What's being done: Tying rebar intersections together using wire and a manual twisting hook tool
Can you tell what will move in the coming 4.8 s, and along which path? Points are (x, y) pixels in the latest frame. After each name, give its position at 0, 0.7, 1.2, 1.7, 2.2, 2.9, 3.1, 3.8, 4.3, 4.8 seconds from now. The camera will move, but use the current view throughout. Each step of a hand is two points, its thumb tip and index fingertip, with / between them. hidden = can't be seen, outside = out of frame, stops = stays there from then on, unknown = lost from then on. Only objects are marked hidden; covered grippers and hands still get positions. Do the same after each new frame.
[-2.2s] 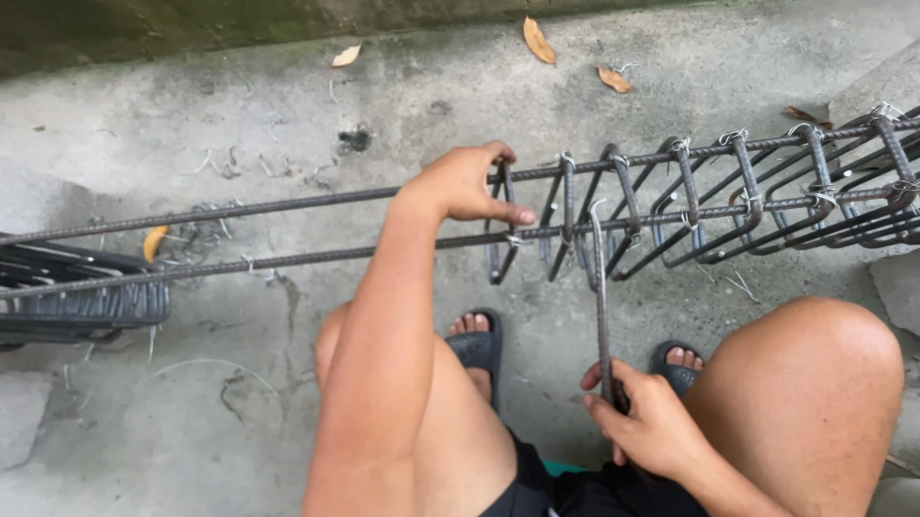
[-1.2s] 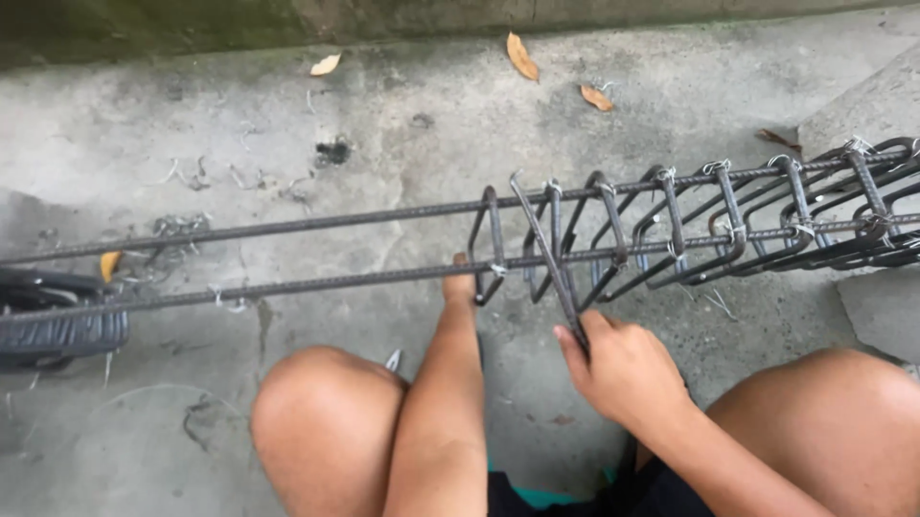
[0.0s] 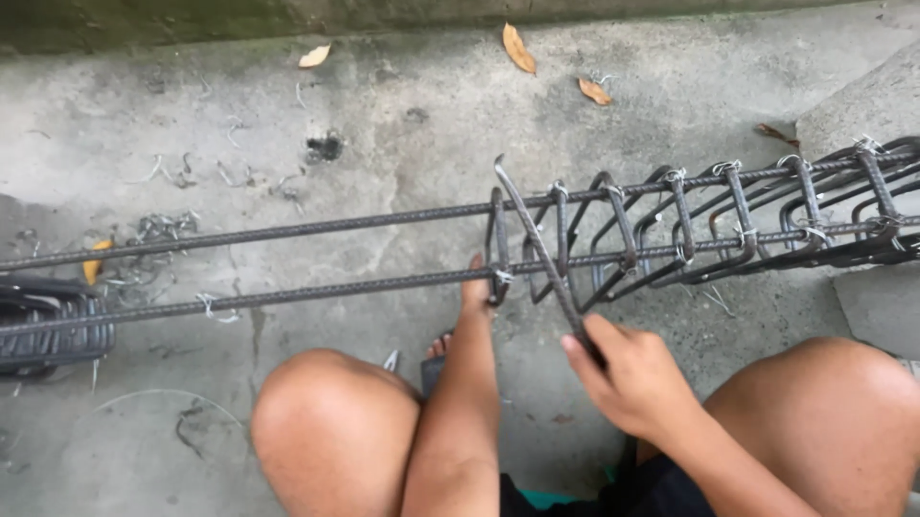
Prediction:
rebar twisting hook tool: (549, 263) (728, 419) (743, 322) (727, 289) (696, 288) (695, 226) (695, 209) (694, 131) (664, 148) (746, 119)
short piece of tie wire: (216, 307) (216, 307) (232, 302) (225, 303) (218, 363) (411, 297) (456, 282) (634, 221) (644, 235) (664, 188)
left hand: (477, 256)/(485, 252) (473, 337)/(468, 326) (252, 309)/(237, 300) (222, 315)/(233, 306) (221, 377)/(220, 365) (638, 199)/(651, 171) (642, 226)/(642, 212) (668, 202)/(634, 234) (650, 191)/(626, 233) (639, 166)/(636, 203)
right hand: (572, 348)/(592, 352) (743, 339)/(737, 352) (727, 356)/(725, 357) (717, 363)/(709, 358) (716, 355)/(691, 375) unknown

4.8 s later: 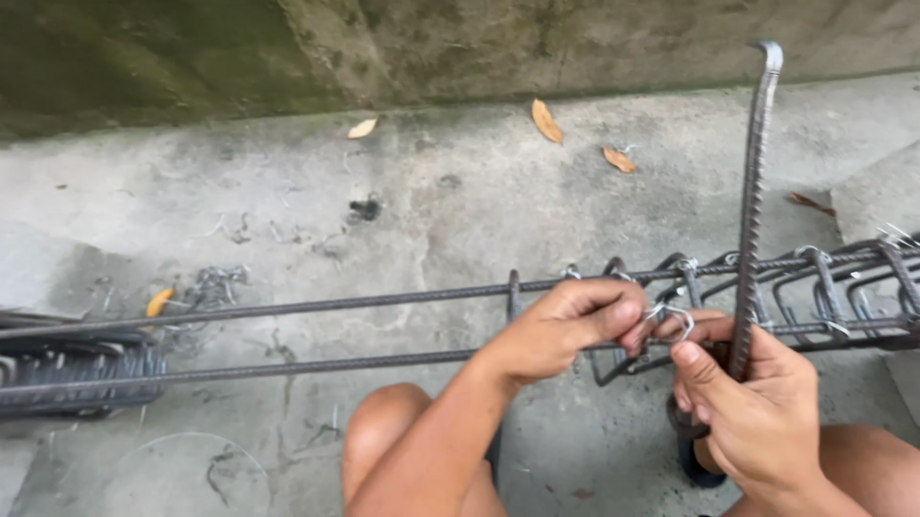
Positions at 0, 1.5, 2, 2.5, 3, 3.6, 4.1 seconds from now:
rebar twisting hook tool: (749, 258) (651, 323) (697, 325) (705, 366) (698, 394) (691, 395) (663, 395)
short piece of tie wire: (667, 319) (469, 248) hidden hidden hidden (497, 267) (497, 266)
left hand: (635, 308)/(635, 339) (450, 261)/(444, 266) (448, 275)/(440, 268) (459, 267)/(455, 268) (482, 270)/(485, 260) (495, 262)/(495, 265) (495, 259)/(496, 261)
right hand: (684, 351)/(687, 347) (702, 375)/(670, 365) (764, 405)/(737, 361) (746, 435)/(746, 439) (719, 445)/(693, 432) (714, 468)/(703, 438) (683, 454)/(673, 431)

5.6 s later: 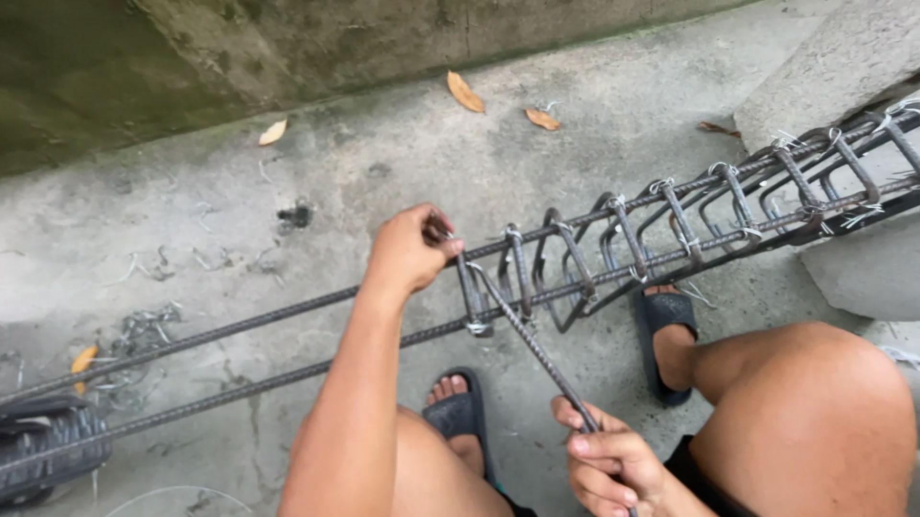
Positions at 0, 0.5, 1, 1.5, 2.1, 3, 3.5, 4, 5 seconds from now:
rebar twisting hook tool: (553, 373) (560, 364) (563, 373) (567, 372) (556, 348) (622, 302) (613, 332) (597, 347) (546, 367)
short piece of tie wire: (448, 238) (458, 240) (442, 234) (420, 240) hidden hidden (446, 235) (455, 238) (460, 249)
left hand: (450, 251)/(446, 236) (463, 264)/(459, 228) (465, 244)/(445, 238) (436, 248)/(430, 244) (399, 255)/(408, 242) (435, 243)/(441, 230) (436, 229)/(441, 220) (445, 234)/(444, 224) (445, 263)/(449, 233)
right hand: (581, 449)/(583, 425) (583, 414)/(578, 412) (590, 395)/(574, 428) (595, 403)/(580, 433) (567, 393)/(562, 405) (651, 350)/(639, 363) (640, 362)/(635, 388) (613, 415)/(629, 401) (555, 456)/(574, 433)

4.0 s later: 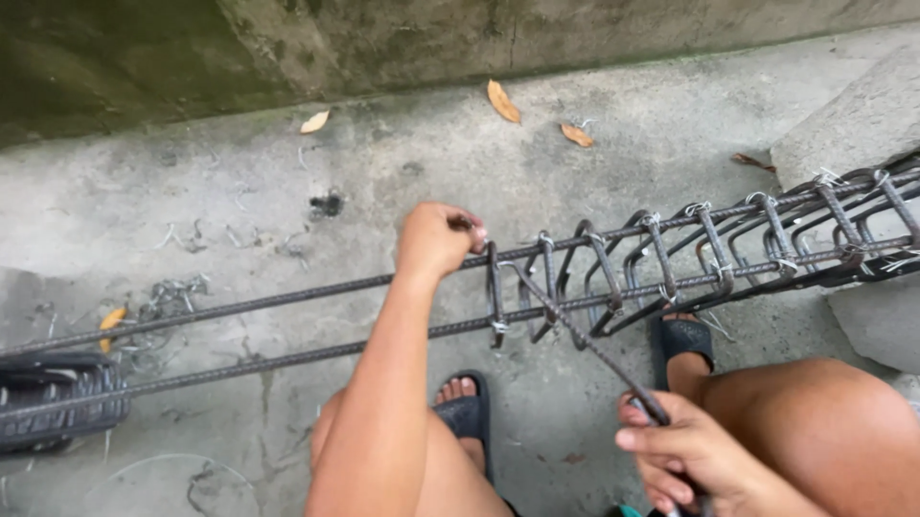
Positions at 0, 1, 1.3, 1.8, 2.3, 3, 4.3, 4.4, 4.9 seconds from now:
rebar twisting hook tool: (615, 369) (562, 383) (554, 386) (561, 376) (559, 365) (644, 281) (648, 279) (640, 245) (517, 129)
short piece of tie wire: (484, 246) (491, 256) (495, 259) (490, 258) (494, 249) hidden (495, 259) (498, 261) (505, 260)
left hand: (475, 241)/(475, 231) (474, 269)/(482, 240) (465, 283)/(484, 257) (463, 294)/(483, 262) (471, 255)/(480, 247) (509, 272)/(509, 273) (489, 279)/(485, 233) (495, 277)/(481, 235) (502, 275)/(495, 237)
right hand: (626, 438)/(643, 427) (563, 472)/(584, 451) (544, 476)/(570, 457) (547, 462)/(572, 441) (590, 373)/(562, 423) (653, 288)/(688, 320) (691, 302)/(659, 285) (705, 248)/(672, 230) (565, 36)/(567, 33)

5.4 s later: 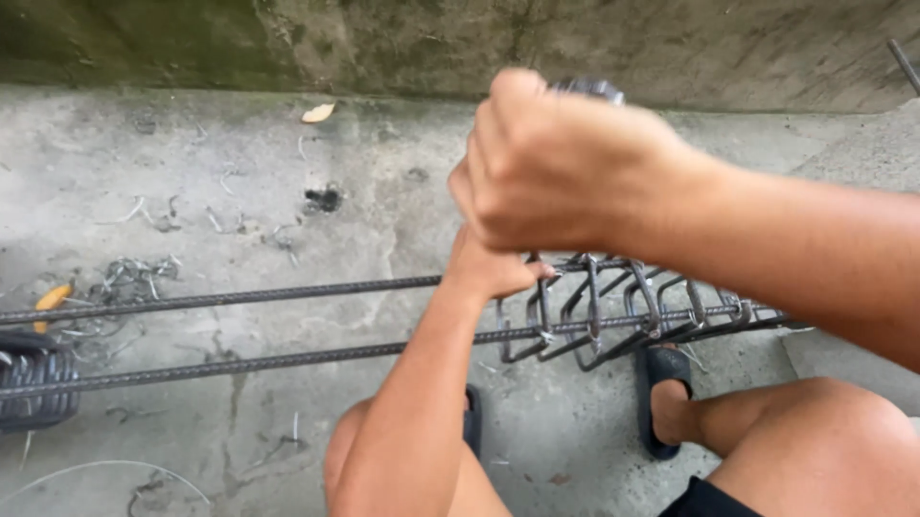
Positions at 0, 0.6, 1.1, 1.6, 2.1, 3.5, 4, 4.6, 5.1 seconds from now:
rebar twisting hook tool: (582, 95) (690, 213) (667, 282) (682, 198) (585, 186) (703, 309) (689, 374) (690, 317) (685, 303)
short piece of tie wire: (542, 271) (551, 274) (534, 273) (538, 272) (539, 279) (533, 293) (545, 290) (539, 278) (527, 276)
left hand: (543, 270)/(527, 226) (535, 281)/(536, 268) (532, 295)/(530, 264) (547, 297)/(535, 263) (554, 291)/(538, 243) (516, 336)/(527, 272) (529, 282)/(540, 277) (514, 272)/(535, 256) (505, 276)/(527, 262)
right hand: (488, 144)/(540, 149) (754, 230)/(762, 208) (709, 315)/(692, 299) (734, 219)/(689, 203) (677, 161)/(682, 178) (785, 342)/(748, 327) (768, 455)/(742, 420) (749, 351)/(726, 339) (751, 328)/(720, 318)

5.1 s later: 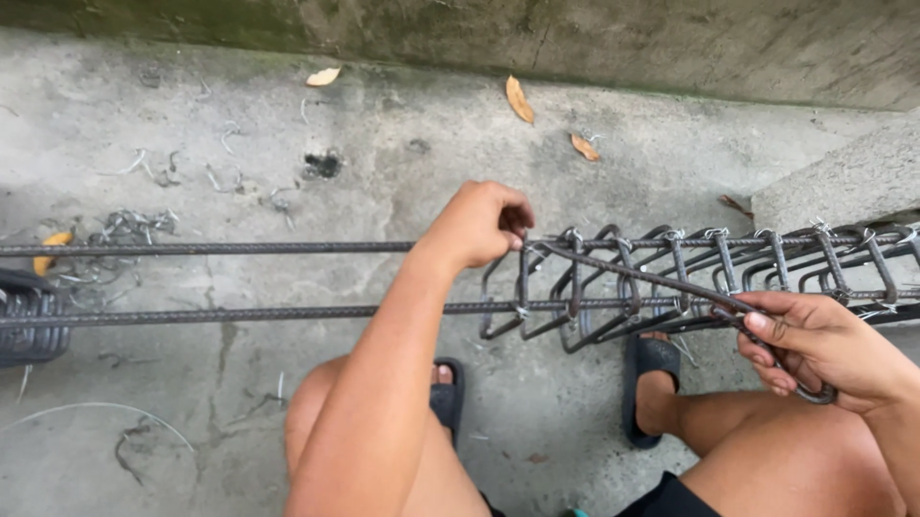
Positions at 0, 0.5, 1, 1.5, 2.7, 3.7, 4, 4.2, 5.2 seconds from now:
rebar twisting hook tool: (690, 289) (699, 229) (700, 226) (684, 310) (686, 253) (719, 225) (628, 308) (668, 290) (704, 67)
left hand: (506, 244)/(530, 231) (512, 249)/(524, 220) (517, 245)/(523, 222) (514, 247)/(521, 224) (508, 326)/(524, 226) (617, 270)/(641, 257) (509, 327)/(539, 218) (516, 314)/(531, 197) (612, 196)/(606, 196)
right hand: (755, 320)/(725, 307) (780, 262)/(734, 248) (787, 267)/(752, 250) (775, 356)/(743, 315) (688, 261)/(824, 257) (865, 47)/(800, 87) (692, 246)/(652, 257) (718, 262)/(668, 268) outside/(736, 7)

